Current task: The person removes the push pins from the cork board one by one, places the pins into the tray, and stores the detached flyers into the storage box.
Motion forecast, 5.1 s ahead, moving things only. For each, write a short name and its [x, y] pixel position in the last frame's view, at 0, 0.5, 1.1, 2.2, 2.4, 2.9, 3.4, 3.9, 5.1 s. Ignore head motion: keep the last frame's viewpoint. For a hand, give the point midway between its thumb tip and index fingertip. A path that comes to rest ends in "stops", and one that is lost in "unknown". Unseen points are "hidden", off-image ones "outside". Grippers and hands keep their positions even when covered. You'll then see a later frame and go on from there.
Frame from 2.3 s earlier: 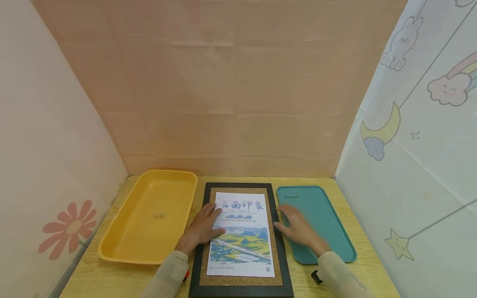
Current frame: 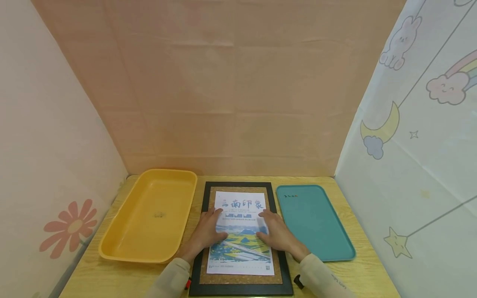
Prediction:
white flyer with landscape picture: [241, 231] [241, 231] [241, 230] [241, 230] [241, 230] [239, 226] [232, 220] [217, 216] [182, 213]
left hand: [228, 224] [227, 222] [223, 215] [221, 216] [221, 216] [218, 211] [209, 206] [195, 203] [160, 203]
right hand: [261, 227] [264, 221] [270, 215] [269, 220] [269, 219] [268, 215] [262, 209] [249, 206] [213, 201]

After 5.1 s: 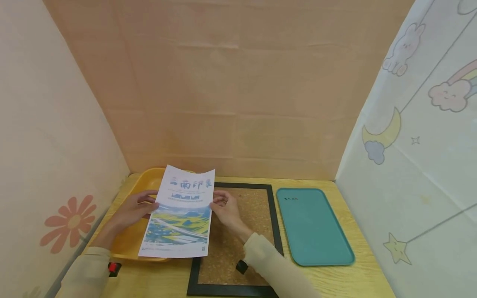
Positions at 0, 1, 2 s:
white flyer with landscape picture: [182, 212] [165, 208] [156, 209]
left hand: [160, 201] [143, 197] [134, 199]
right hand: [213, 201] [195, 199] [184, 202]

